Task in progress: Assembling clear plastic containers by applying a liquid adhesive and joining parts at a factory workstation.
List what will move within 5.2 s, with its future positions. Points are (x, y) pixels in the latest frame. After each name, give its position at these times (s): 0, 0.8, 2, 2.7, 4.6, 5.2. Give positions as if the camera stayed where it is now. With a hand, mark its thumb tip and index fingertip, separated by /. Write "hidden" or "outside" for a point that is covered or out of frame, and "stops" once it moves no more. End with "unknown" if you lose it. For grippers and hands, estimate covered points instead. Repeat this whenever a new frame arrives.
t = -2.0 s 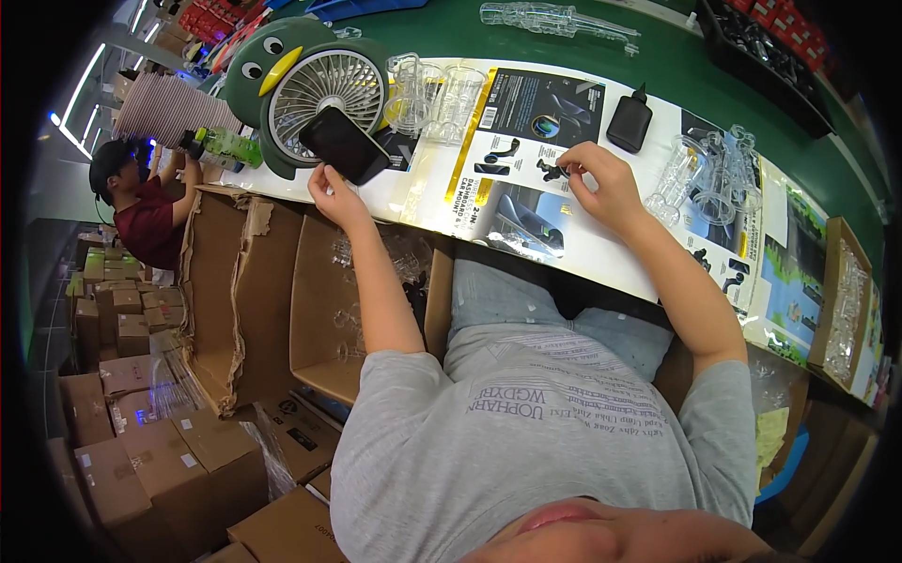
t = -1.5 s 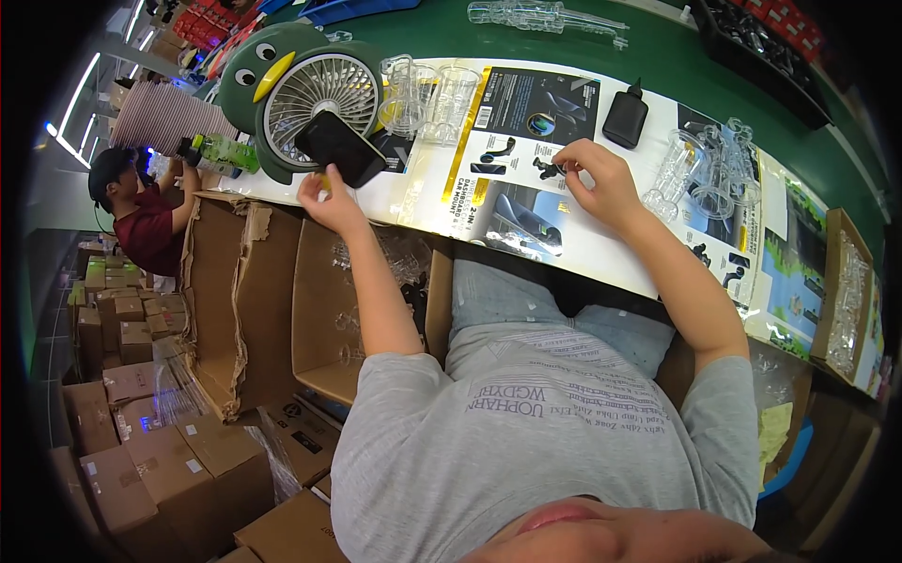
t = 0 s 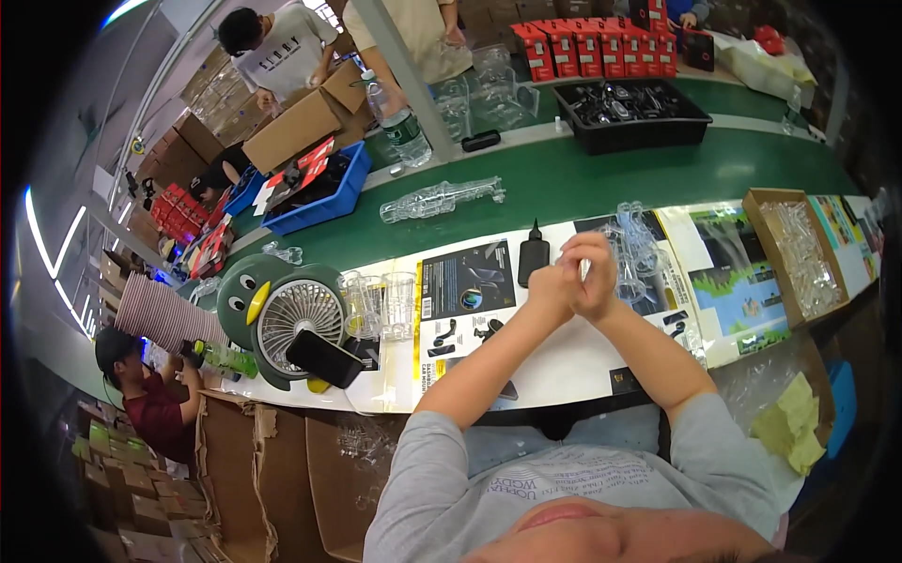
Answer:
black glue bottle: (534, 259) (534, 259) (514, 220) (535, 187) (541, 208) (543, 207)
clear plastic container with round rim: hidden (485, 238) (428, 255) (475, 264) hidden (492, 279)
left hand: (581, 283)/(578, 259) (488, 247)/(479, 226) (422, 243)/(426, 226) (501, 277)/(485, 247) unknown
right hand: (563, 263)/(568, 254) (537, 285)/(533, 283) (528, 233)/(507, 210) (537, 151)/(530, 142) (560, 137)/(531, 161) (563, 135)/(534, 160)

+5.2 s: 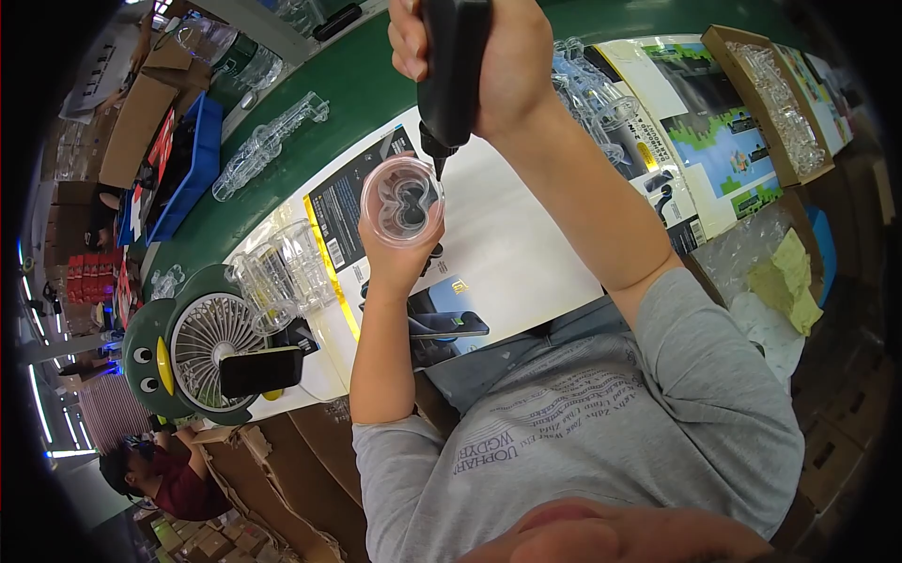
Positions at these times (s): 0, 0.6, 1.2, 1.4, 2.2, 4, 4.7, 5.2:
black glue bottle: (451, 73) (460, 67) (474, 59) (475, 58) (479, 54) hidden (491, 65) (488, 71)
clear plastic container with round rim: (402, 200) (403, 196) (405, 189) (403, 186) (407, 185) (413, 195) (428, 213) (436, 227)
left hand: (443, 205)/(406, 164) (443, 207)/(385, 163) (434, 205)/(383, 162) (430, 203)/(386, 164) (432, 201)/(388, 162) (396, 199)/(386, 161) (413, 214)/(413, 174) (413, 223)/(428, 187)

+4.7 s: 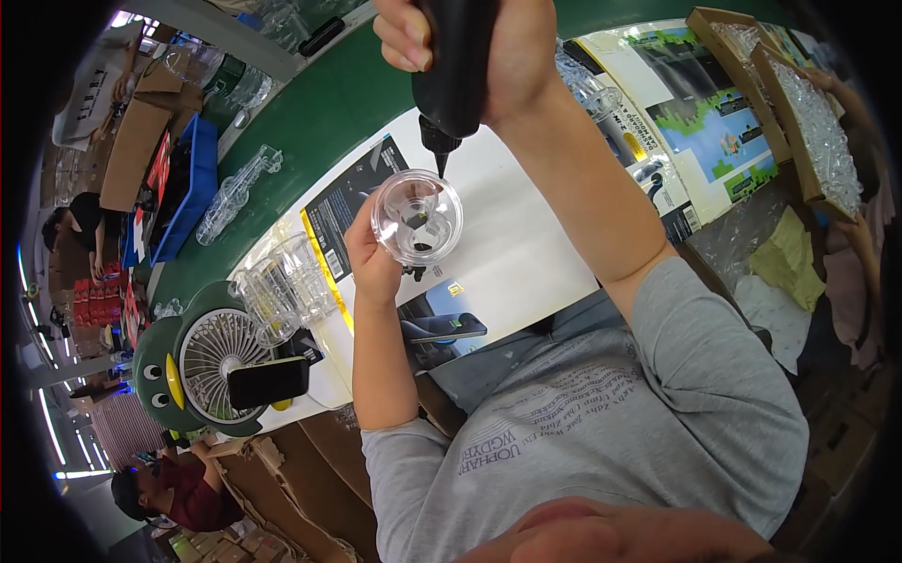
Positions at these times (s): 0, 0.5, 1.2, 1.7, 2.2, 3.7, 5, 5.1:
black glue bottle: (454, 70) (450, 78) (442, 85) (426, 97) (404, 122) (396, 148) (363, 35) (345, 70)
clear plastic container with round rim: (417, 218) (426, 231) (435, 252) (440, 266) (445, 282) (468, 294) (384, 258) (371, 262)
left hand: (402, 220)/(400, 181) (402, 229)/(416, 192) (420, 250)/(435, 213) (413, 254)/(447, 227) (420, 270)/(464, 249) (447, 282)/(481, 261) (361, 229)/(394, 224) (344, 227)/(379, 229)
right hand: outside outside outside/(378, 15) outside/(352, 50) (328, 23)/(318, 113) (315, 41)/(317, 146) (319, 92)/(348, 17) (336, 102)/(337, 48)

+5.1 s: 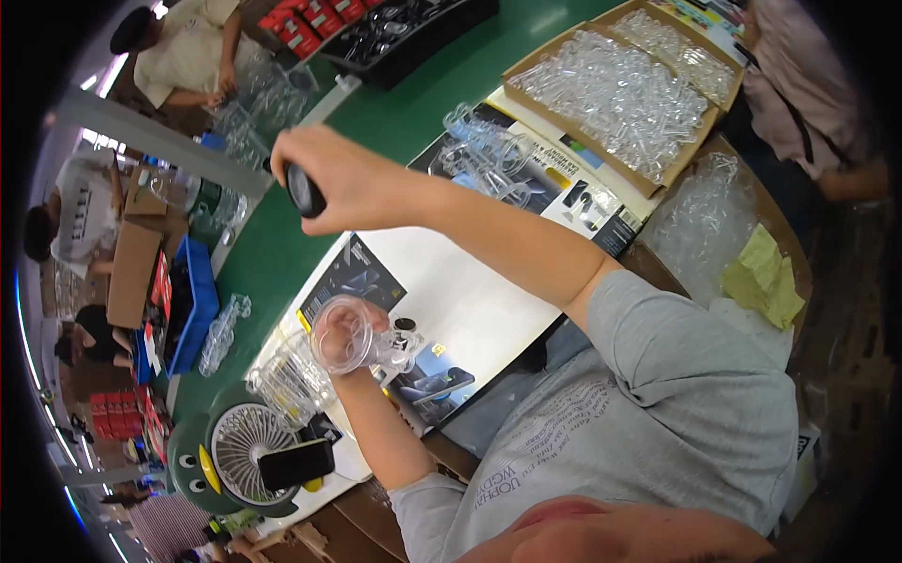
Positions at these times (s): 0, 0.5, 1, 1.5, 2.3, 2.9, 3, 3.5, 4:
black glue bottle: (303, 189) (378, 198) (406, 223) stops
clear plastic container with round rim: (361, 339) (355, 325) (359, 324) (364, 325) (361, 323) (365, 316) (378, 301) (504, 198) (660, 17)
bunch of clear plastic parts: (485, 155) (485, 155) (485, 155) (475, 155) (600, 27) hidden hidden hidden hidden
left hand: (332, 314)/(361, 311) (332, 294)/(351, 299) (328, 296)/(351, 293) (335, 294)/(354, 293) (322, 300)/(348, 289) (333, 306)/(350, 275) (353, 295)/(354, 260) (502, 264)/(408, 186) (389, 317)/(364, 294)
right hand: (302, 217)/(291, 177) (401, 241)/(385, 250) (472, 271)/(424, 243) (494, 173)/(461, 151) (610, 31)/(593, 10) (581, 58)/(573, 17) (553, 90)/(545, 35) (535, 260)/(521, 201) (660, 38)/(669, 26)

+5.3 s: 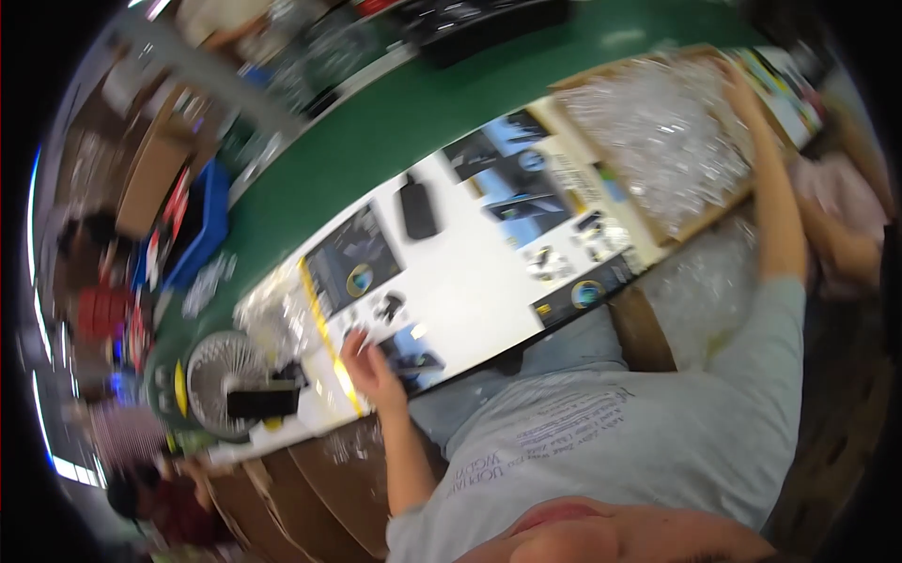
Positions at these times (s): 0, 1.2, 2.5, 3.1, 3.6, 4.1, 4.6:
clear plastic tube container: (293, 318) (300, 313) (417, 243) (461, 222) (683, 78) (680, 7) (673, 44)
clear plastic tube container: hidden (278, 321) (406, 256) (449, 227) (405, 263) (409, 270) (406, 281)
clear plastic tube container: (262, 332) (261, 321) (388, 257) (433, 226) (351, 281) (351, 293) (352, 303)
left hand: (370, 350)/(354, 336) (274, 326)/(258, 316) (379, 298)/(359, 252) (442, 276)/(411, 229) (351, 325)/(326, 279) (352, 339)/(327, 291) (352, 350)/(330, 301)
right hand: (719, 84)/(707, 58) (295, 301)/(309, 277) (414, 267)/(424, 224) (464, 245)/(473, 203) (681, 94)/(664, 65) (675, 21)/(677, 4) (694, 52)/(688, 37)

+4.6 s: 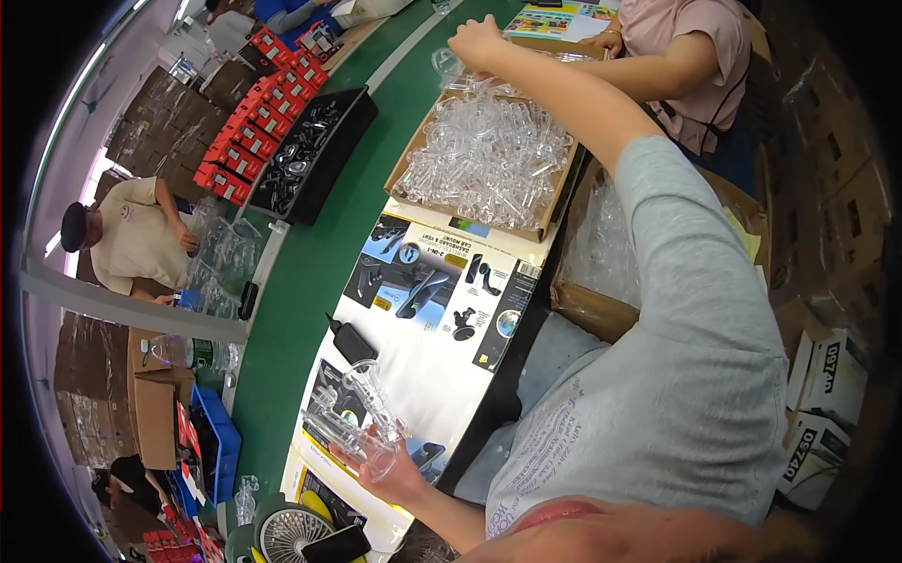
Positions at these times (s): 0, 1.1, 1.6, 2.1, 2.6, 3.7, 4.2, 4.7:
clear plastic tube container: (375, 400) (377, 416) (362, 408) (405, 366) (428, 302) (460, 146) stops
clear plastic tube container: (347, 436) (353, 446) (341, 463) (382, 429) (362, 467) (370, 475) (385, 440) (451, 280)
left hand: (364, 469)/(331, 443) (371, 479)/(337, 456) (362, 488)/(325, 467) (398, 472)/(352, 437) (379, 494)/(333, 471) (382, 503)/(344, 480) (391, 475)/(357, 453) (464, 419)/(395, 397)
right hand: (473, 57)/(461, 48) (422, 168)/(395, 179) (413, 242)/(374, 232) (417, 400)/(409, 402) (434, 340)/(424, 333) (490, 143)/(477, 117) (475, 233)/(453, 189) (465, 323)/(440, 276)

